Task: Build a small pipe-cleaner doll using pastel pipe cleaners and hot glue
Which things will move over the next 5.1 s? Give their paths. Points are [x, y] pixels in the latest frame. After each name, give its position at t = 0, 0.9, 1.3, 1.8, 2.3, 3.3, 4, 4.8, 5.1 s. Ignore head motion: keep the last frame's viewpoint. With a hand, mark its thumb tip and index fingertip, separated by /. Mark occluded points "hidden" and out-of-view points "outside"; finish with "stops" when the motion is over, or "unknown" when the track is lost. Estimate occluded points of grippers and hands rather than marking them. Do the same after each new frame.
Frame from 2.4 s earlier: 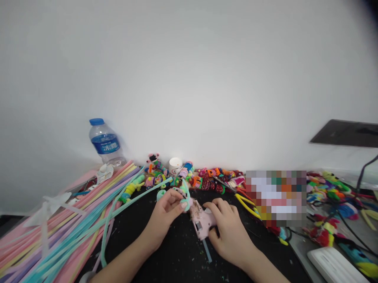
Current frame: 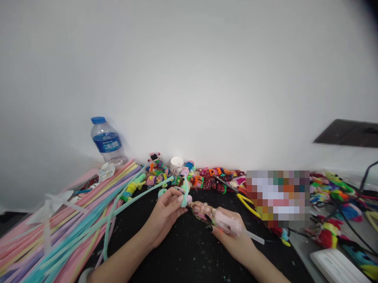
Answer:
pink hot glue gun: [217, 217] [215, 224] [207, 212] stops
mint and pink pipe-cleaner doll piece: [185, 199] [184, 195] [185, 197] [200, 231] [195, 214] [197, 217] [201, 224] [197, 214] [198, 214]
left hand: [183, 197]/[180, 197] [180, 193]/[178, 194] [185, 198]/[182, 198] [202, 229]/[204, 231] [195, 212]/[192, 213] [199, 221]/[193, 210] [197, 228]/[200, 220] [197, 211]/[194, 210] [198, 214]/[194, 211]
right hand: [213, 225]/[219, 233] [212, 225]/[212, 227] [221, 221]/[210, 203] [217, 229]/[207, 211] [213, 222]/[206, 220] [206, 235]/[196, 230] [210, 222]/[202, 218] [211, 226]/[202, 221] [211, 227]/[201, 222]

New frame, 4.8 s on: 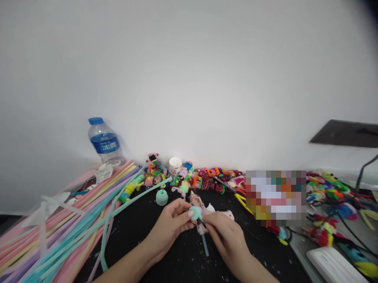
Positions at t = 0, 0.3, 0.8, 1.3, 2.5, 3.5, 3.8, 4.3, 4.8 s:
mint and pink pipe-cleaner doll piece: [196, 214] [196, 215] [197, 217] [198, 214] [199, 218] [198, 221] [198, 221] [200, 234] [189, 203]
left hand: [195, 211]/[192, 211] [196, 215]/[192, 212] [198, 218]/[199, 212] [195, 212]/[199, 207] [200, 222]/[200, 212] [202, 227]/[200, 214] [201, 227]/[199, 216] [204, 244]/[201, 234] [186, 203]/[184, 201]
right hand: [209, 226]/[200, 221] [210, 227]/[200, 222] [208, 230]/[199, 228] [212, 221]/[206, 222] [211, 220]/[205, 223] [213, 218]/[210, 224] [212, 220]/[210, 227] [213, 217]/[213, 229] [218, 222]/[209, 204]

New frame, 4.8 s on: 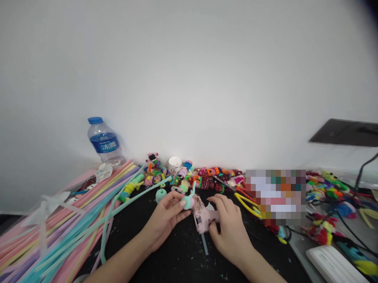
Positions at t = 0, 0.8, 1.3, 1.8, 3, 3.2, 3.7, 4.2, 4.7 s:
pink hot glue gun: [202, 215] [216, 210] [216, 209] [215, 209] [215, 211] [216, 210] [215, 210] [212, 213] [208, 207]
mint and pink pipe-cleaner doll piece: [188, 202] [185, 200] [185, 201] [185, 200] [184, 198] [184, 200] [185, 200] [184, 198] [181, 192]
left hand: [185, 201]/[183, 200] [181, 197]/[181, 192] [182, 199]/[182, 196] [182, 197]/[182, 194] [181, 196]/[181, 192] [181, 198]/[181, 194] [181, 197]/[181, 193] [180, 195]/[180, 191] [179, 194]/[178, 190]
right hand: [217, 221]/[208, 203] [211, 217]/[218, 222] [211, 217]/[213, 221] [211, 217]/[212, 220] [210, 218]/[213, 222] [211, 217]/[212, 221] [210, 218]/[212, 221] [208, 220]/[214, 225] [215, 216]/[209, 204]

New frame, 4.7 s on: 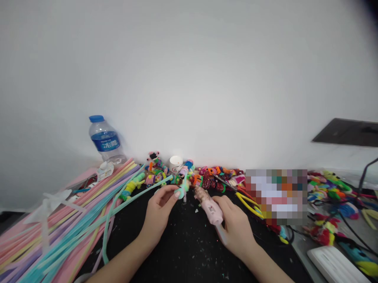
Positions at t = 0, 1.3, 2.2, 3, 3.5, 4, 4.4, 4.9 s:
mint and pink pipe-cleaner doll piece: [182, 191] [196, 214] [199, 218] [196, 217] stops
left hand: [180, 193]/[179, 189] [196, 211]/[195, 209] [202, 218]/[197, 213] [199, 219]/[197, 213] [199, 216]/[194, 211] [200, 219]/[195, 214] stops
right hand: [216, 215]/[210, 204] [206, 229]/[201, 234] [209, 230]/[207, 235] [210, 229]/[205, 233] [207, 230]/[202, 234] [204, 231]/[203, 239] stops

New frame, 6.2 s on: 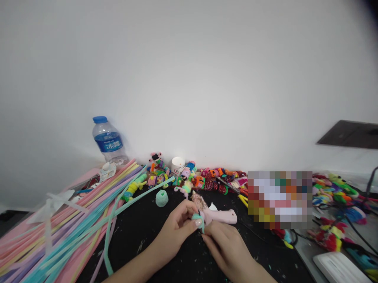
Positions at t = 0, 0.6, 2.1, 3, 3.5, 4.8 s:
right hand: [207, 234]/[203, 240] [206, 235]/[204, 241] [209, 230]/[204, 226] stops

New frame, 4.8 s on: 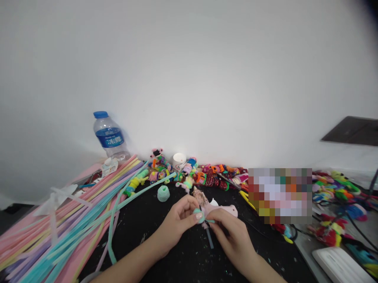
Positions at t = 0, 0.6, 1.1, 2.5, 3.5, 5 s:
right hand: [212, 223]/[204, 222] [214, 219]/[208, 220] [214, 220]/[207, 220] [213, 222]/[208, 228] [212, 225]/[206, 230] [213, 226]/[203, 226]

